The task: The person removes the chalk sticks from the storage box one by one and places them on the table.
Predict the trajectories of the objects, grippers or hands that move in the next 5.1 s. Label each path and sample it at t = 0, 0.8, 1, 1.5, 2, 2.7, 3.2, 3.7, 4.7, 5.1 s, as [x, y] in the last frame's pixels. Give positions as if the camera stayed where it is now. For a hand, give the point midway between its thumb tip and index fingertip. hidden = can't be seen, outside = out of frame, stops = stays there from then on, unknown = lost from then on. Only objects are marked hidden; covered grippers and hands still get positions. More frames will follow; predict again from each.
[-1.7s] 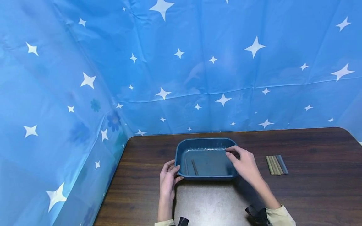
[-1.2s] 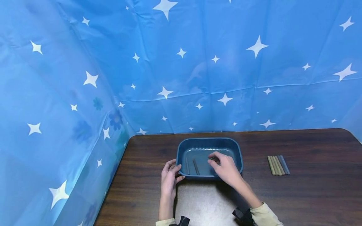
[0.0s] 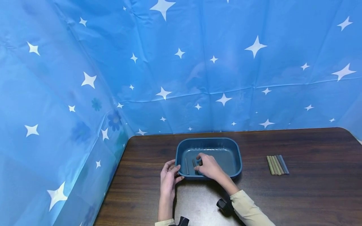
dark gray chalk stick: [195, 166] [195, 166] [195, 166] [194, 163] [195, 162] [196, 162] [215, 157] [236, 152] [269, 151] [281, 157]
right hand: [190, 160] [187, 160] [187, 161] [189, 160] [188, 159] [190, 156] [207, 148] [227, 143] [258, 145] [270, 150]

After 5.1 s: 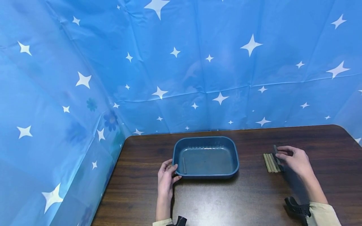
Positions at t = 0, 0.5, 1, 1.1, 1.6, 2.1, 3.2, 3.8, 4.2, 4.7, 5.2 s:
dark gray chalk stick: [277, 155] [283, 160] stops
right hand: [266, 148] [273, 153] [273, 153] [273, 153] [272, 149] [243, 143] [201, 151] [186, 156] [181, 158] [176, 158] [175, 157]

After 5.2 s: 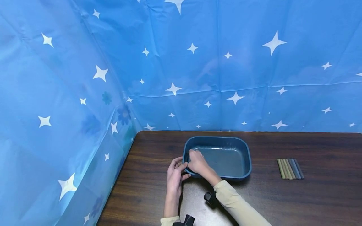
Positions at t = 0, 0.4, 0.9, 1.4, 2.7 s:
blue-gray chalk stick: [189, 160] [189, 159] [189, 159] [200, 157] hidden
right hand: [184, 155] [184, 155] [185, 155] [194, 150] unknown

